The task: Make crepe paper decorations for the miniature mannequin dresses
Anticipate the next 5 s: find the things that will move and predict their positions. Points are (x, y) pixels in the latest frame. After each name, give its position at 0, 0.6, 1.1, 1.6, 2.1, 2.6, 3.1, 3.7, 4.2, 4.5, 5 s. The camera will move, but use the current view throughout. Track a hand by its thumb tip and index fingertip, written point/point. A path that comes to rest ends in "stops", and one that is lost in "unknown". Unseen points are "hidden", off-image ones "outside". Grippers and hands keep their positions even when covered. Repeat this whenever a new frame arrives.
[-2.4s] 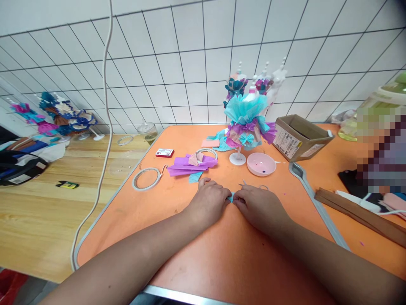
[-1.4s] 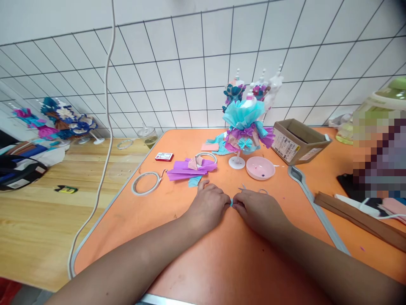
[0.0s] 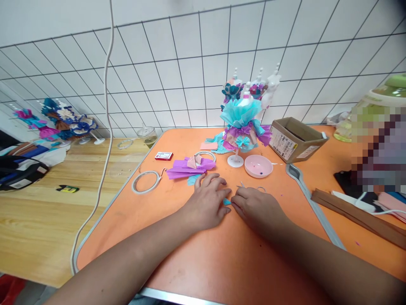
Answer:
small turquoise crepe paper bow: (227, 202) (228, 196) (231, 194) (241, 220) (235, 191) (234, 188) (231, 186) (235, 189) (235, 189) (240, 197) (249, 209)
thin white tape strip: hidden hidden hidden (239, 191) (231, 195) (233, 193) (235, 188) (234, 193) hidden hidden hidden
left hand: (230, 208)/(233, 195) (223, 197)/(226, 199) (228, 198)/(227, 201) (238, 219)/(238, 224) (233, 196)/(233, 198) (233, 193)/(234, 198) (232, 190)/(229, 196) (234, 194)/(232, 200) (234, 192)/(234, 195) (238, 201)/(238, 205) (245, 211)/(249, 213)
right hand: (237, 202)/(239, 207) (252, 188)/(250, 186) (253, 197)/(252, 202) (247, 194)/(243, 197) (233, 197)/(234, 203) (235, 193)/(235, 197) (238, 193)/(236, 197) (237, 193)/(236, 198) (253, 177)/(257, 160) (246, 184)/(256, 160) (246, 184)/(248, 164)

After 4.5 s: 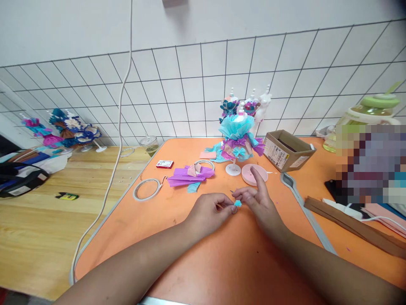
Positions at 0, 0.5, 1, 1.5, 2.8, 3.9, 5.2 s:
small turquoise crepe paper bow: (237, 203) (246, 215) (234, 194) (233, 193) (236, 198) (240, 215) (237, 197)
thin white tape strip: hidden hidden (243, 198) (235, 200) hidden hidden hidden
left hand: (236, 207)/(236, 211) (243, 217)/(246, 219) (233, 199)/(232, 202) (230, 197)/(230, 202) (231, 201)/(234, 205) (228, 212)/(237, 215) (234, 201)/(233, 205)
right hand: (243, 191)/(252, 169) (243, 190)/(245, 172) (246, 193)/(248, 194) (236, 203)/(235, 206) (233, 202)/(235, 210) (236, 207)/(237, 209) (243, 205)/(235, 202)

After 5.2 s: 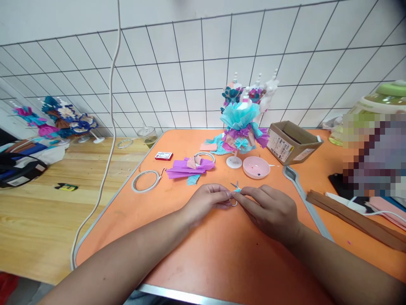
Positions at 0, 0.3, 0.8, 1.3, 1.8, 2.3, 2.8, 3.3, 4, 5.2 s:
small turquoise crepe paper bow: (237, 191) (230, 183) (239, 192) (238, 200) (238, 200) (235, 197) (230, 183) (227, 190) (233, 193) (236, 201)
left hand: (234, 194)/(233, 198) (229, 186)/(229, 189) (237, 193)/(237, 198) (235, 191)/(232, 207) (235, 198)/(232, 203) (233, 196)/(231, 201) (233, 189)/(229, 186) (230, 191)/(229, 194) (235, 201)/(236, 198) (237, 204)/(235, 204)
right hand: (244, 198)/(236, 195) (252, 193)/(242, 180) (237, 195)/(235, 179) (242, 201)/(240, 202) (239, 202)/(238, 201) (238, 202)/(232, 197) (238, 200)/(232, 183) (244, 199)/(236, 184) (244, 199)/(241, 199) (236, 197)/(239, 200)

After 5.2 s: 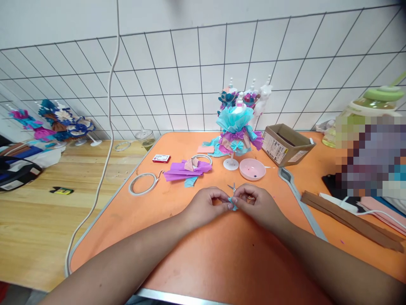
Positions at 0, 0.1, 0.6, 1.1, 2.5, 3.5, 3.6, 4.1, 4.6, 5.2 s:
small turquoise crepe paper bow: (233, 202) (232, 200) (230, 199) (233, 192) (230, 195) (244, 153) (241, 154) stops
left hand: (233, 205)/(232, 205) (233, 203)/(231, 203) (236, 203)/(232, 202) (233, 200)/(233, 195) (234, 202)/(229, 199) (230, 155)/(228, 152) (227, 151)/(227, 151) (230, 155)/(229, 153) (232, 152)/(234, 152) (238, 157)/(233, 157)
right hand: (233, 199)/(235, 201) (233, 197)/(236, 200) (231, 202)/(234, 200) (235, 191)/(236, 192) (233, 197)/(235, 197) (250, 155)/(249, 156) (246, 155)/(247, 155) (241, 158)/(242, 159) (242, 154)/(243, 156) (243, 158)/(246, 159)

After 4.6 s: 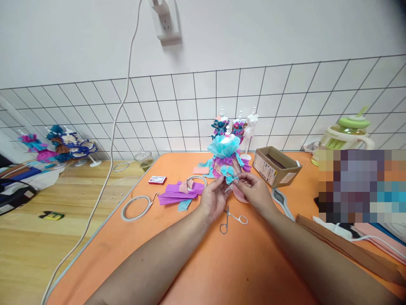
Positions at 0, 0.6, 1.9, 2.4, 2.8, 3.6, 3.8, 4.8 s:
mini mannequin in turquoise and purple dress: (226, 158) (226, 158) (222, 162) (221, 162) (221, 162) (222, 167) (222, 167) (210, 161)
left hand: (224, 176)/(227, 177) (230, 182)/(225, 181) (232, 202)/(233, 196) (221, 193)/(216, 188) (218, 190)/(219, 191) (220, 194)/(217, 196) (220, 194)/(217, 196) (219, 188)/(220, 191)
right hand: (233, 179)/(235, 180) (234, 182)/(238, 182) (236, 197)/(235, 201) (230, 201)/(226, 199) (224, 205)/(225, 199) (238, 201)/(237, 204) (249, 193)/(247, 194) (247, 193)/(245, 185)

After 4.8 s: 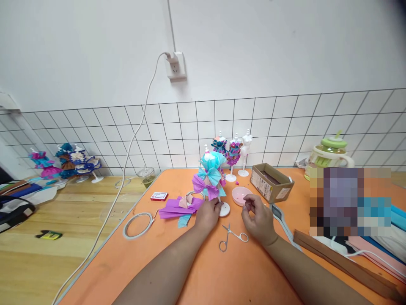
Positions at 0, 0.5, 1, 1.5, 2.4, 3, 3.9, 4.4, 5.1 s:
mini mannequin in turquoise and purple dress: (211, 178) (218, 173) (227, 175) (217, 165) (201, 156) stops
bare white mini mannequin: (246, 148) (246, 148) (246, 148) (246, 148) (246, 148) (246, 148) (250, 150) (273, 138) (227, 172)
left hand: (220, 204)/(221, 207) (217, 200)/(221, 203) (226, 204)/(229, 207) (218, 196)/(217, 188) (230, 217)/(230, 203) (229, 214)/(229, 203) (229, 214)/(229, 203) (229, 214)/(230, 203) (220, 255)/(223, 244)
right hand: (247, 208)/(245, 200) (240, 209)/(234, 204) (230, 203)/(225, 198) (218, 186)/(217, 192) (200, 172)/(202, 170) (200, 177)/(203, 174) (239, 162)/(242, 161) (249, 152)/(246, 153) (222, 195)/(220, 199)

